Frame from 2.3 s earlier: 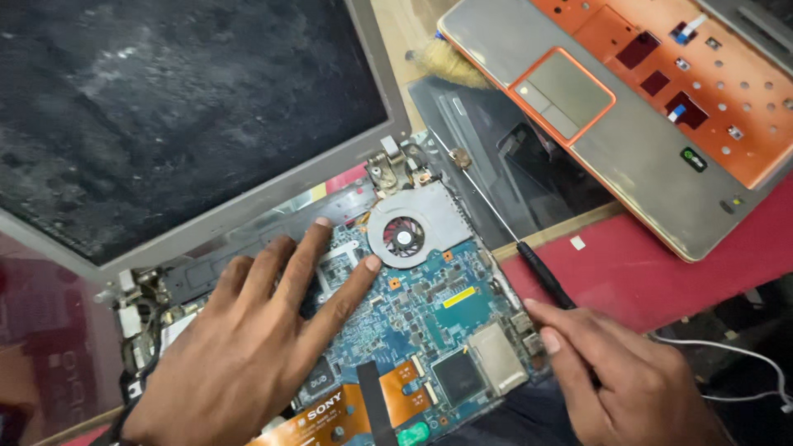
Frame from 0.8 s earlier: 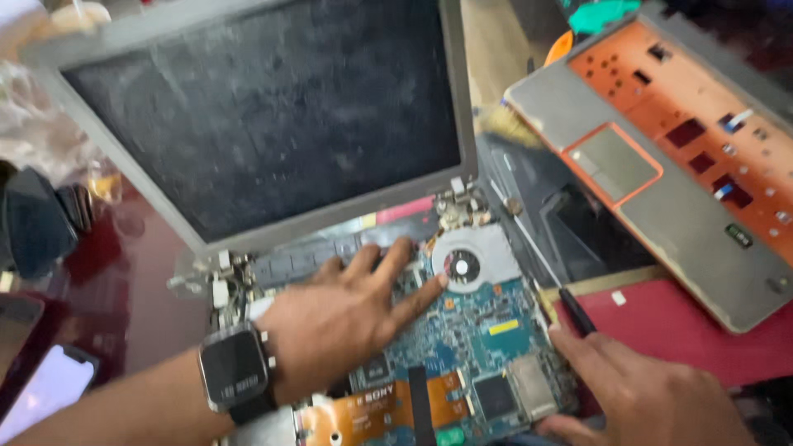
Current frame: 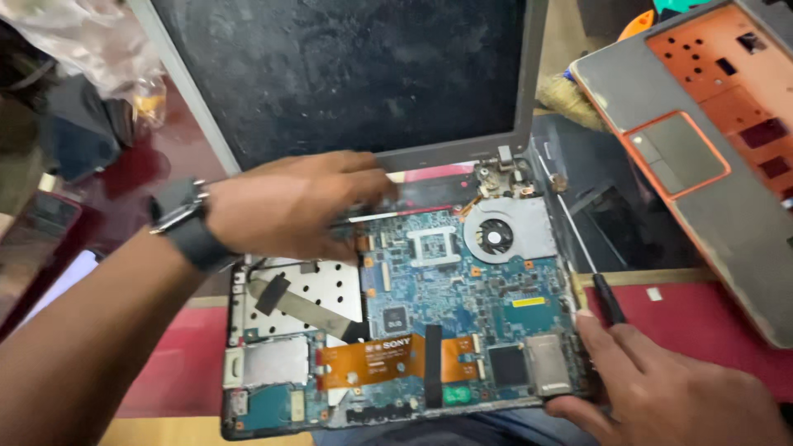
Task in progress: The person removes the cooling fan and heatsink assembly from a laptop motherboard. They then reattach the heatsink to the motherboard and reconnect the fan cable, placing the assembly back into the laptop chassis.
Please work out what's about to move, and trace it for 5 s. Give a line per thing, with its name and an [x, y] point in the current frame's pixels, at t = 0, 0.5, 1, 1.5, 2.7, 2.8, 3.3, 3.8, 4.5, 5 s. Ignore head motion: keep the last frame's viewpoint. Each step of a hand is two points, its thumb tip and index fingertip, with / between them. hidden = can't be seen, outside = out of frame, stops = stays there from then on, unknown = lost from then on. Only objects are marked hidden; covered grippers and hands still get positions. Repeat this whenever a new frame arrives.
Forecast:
left hand: [356, 270]/[401, 204] [344, 248]/[351, 221] [356, 260]/[359, 245] [334, 252]/[336, 246] [351, 276]/[358, 247] [360, 272]/[367, 236] [379, 262]/[389, 220] [444, 298]/[477, 221] [459, 311]/[491, 217] [465, 315]/[489, 219]
right hand: [553, 415]/[588, 319] [431, 222]/[414, 193] [387, 252]/[390, 210] [391, 240]/[402, 210] [486, 195]/[478, 172] [554, 237]/[557, 208] [576, 405]/[582, 313] [550, 400]/[585, 308] [541, 411]/[586, 323] [539, 415]/[583, 323]

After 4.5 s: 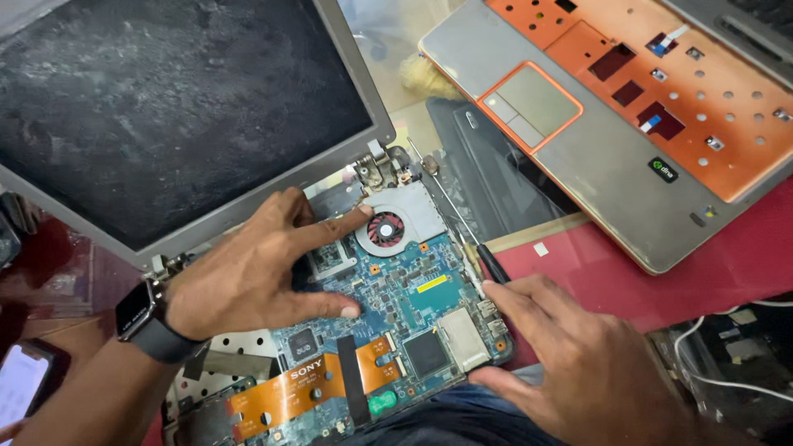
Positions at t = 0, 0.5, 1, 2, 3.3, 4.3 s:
left hand: [354, 324]/[372, 220] [362, 326]/[369, 223] [367, 321]/[370, 224] [224, 342]/[239, 273] outside/[297, 397] outside/[264, 420]
right hand: [476, 387]/[490, 292] [475, 392]/[485, 293] [472, 390]/[485, 295] [443, 415]/[426, 370] [480, 216]/[472, 214] [368, 300]/[344, 276]

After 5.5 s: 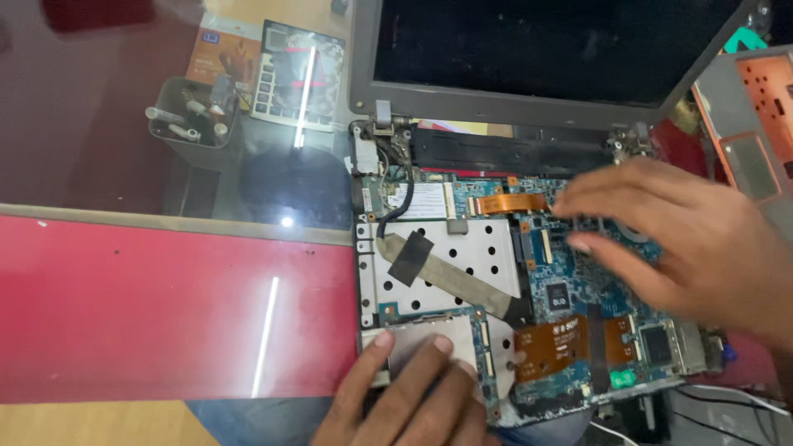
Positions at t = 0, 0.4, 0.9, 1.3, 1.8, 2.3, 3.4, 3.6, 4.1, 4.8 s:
wide orange Sony ribbon cable: [570, 343] [557, 343] [609, 368] [586, 374] [573, 342] stops
left hand: [488, 416]/[477, 402] [456, 391]/[460, 379] [413, 386]/[424, 367] unknown
right hand: [578, 265]/[558, 219] [553, 397]/[526, 310] [629, 426]/[563, 333] [580, 392]/[536, 333] [572, 398]/[539, 272] [601, 297]/[565, 238] [511, 220]/[510, 205] [517, 220]/[520, 204] [559, 210]/[529, 170] [578, 207]/[535, 158]

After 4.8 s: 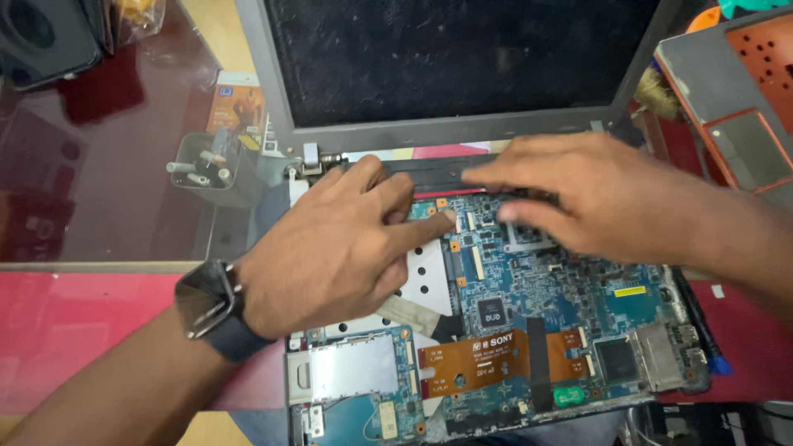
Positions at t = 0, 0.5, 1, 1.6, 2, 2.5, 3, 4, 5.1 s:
short orange ribbon cable: hidden hidden hidden [448, 221] [431, 225] [434, 223] [438, 226] [427, 226] [420, 230]
left hand: [405, 257]/[450, 223] [432, 268]/[449, 223] [448, 295]/[456, 225] [443, 282]/[439, 221] [410, 242]/[416, 235] [395, 235]/[413, 234] [393, 234]/[400, 223] [391, 240]/[387, 249] [391, 240]/[395, 246]
right hand: [511, 221]/[465, 178] [543, 402]/[494, 248] [527, 405]/[492, 240] [568, 326]/[532, 256] [438, 249]/[437, 221] [458, 225]/[439, 199] [435, 222]/[432, 224] [427, 230]/[445, 224] [437, 246]/[437, 235]

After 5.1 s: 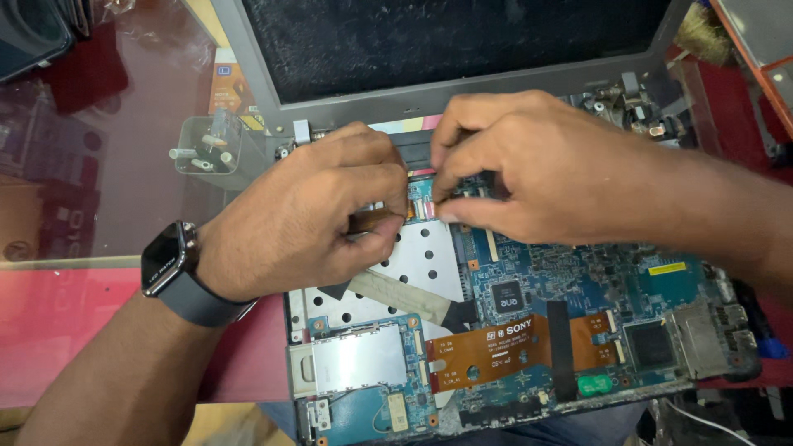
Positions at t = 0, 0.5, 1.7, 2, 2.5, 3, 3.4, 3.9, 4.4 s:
left hand: [389, 224]/[393, 230] [401, 220]/[398, 226] [404, 216]/[421, 209] stops
right hand: [441, 227]/[442, 214] [442, 222]/[444, 210] [446, 219]/[446, 205] [446, 212]/[458, 202] [438, 214]/[454, 201] [433, 224]/[443, 209] [446, 219]/[440, 207] [446, 224]/[438, 207] [444, 223]/[437, 213]

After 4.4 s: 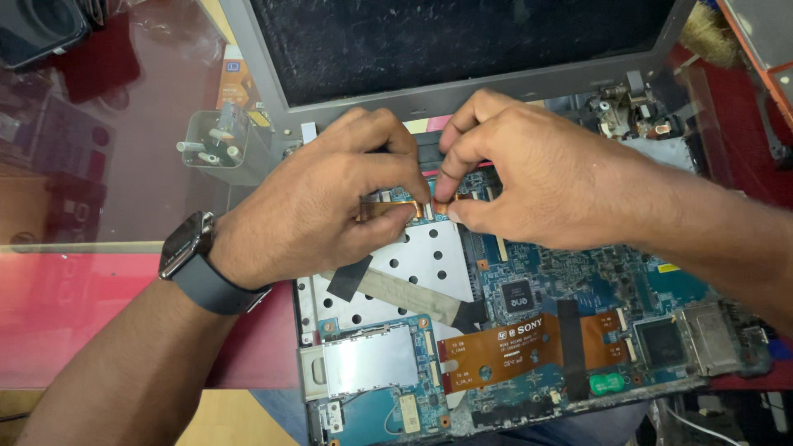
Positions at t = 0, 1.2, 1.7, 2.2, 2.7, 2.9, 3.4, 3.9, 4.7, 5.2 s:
short orange ribbon cable: [437, 208] [439, 204] [435, 204] [439, 208] [442, 207] [440, 207] [446, 208] [444, 207] [451, 206] [416, 208]
left hand: [412, 220]/[431, 212] [409, 218]/[408, 191] [404, 219]/[428, 207] [409, 224]/[428, 206] [414, 219]/[430, 205] [417, 219]/[430, 206] [414, 220]/[430, 206] [422, 220]/[434, 210] [439, 218]/[438, 212] [414, 228]/[429, 212]
right hand: [450, 222]/[442, 213] [449, 180]/[440, 212] [458, 215]/[446, 200] [449, 221]/[447, 213] [452, 216]/[453, 203] [448, 216]/[460, 200] [464, 226]/[447, 195] [455, 221]/[455, 210] [468, 218]/[464, 204] [444, 211]/[447, 204]

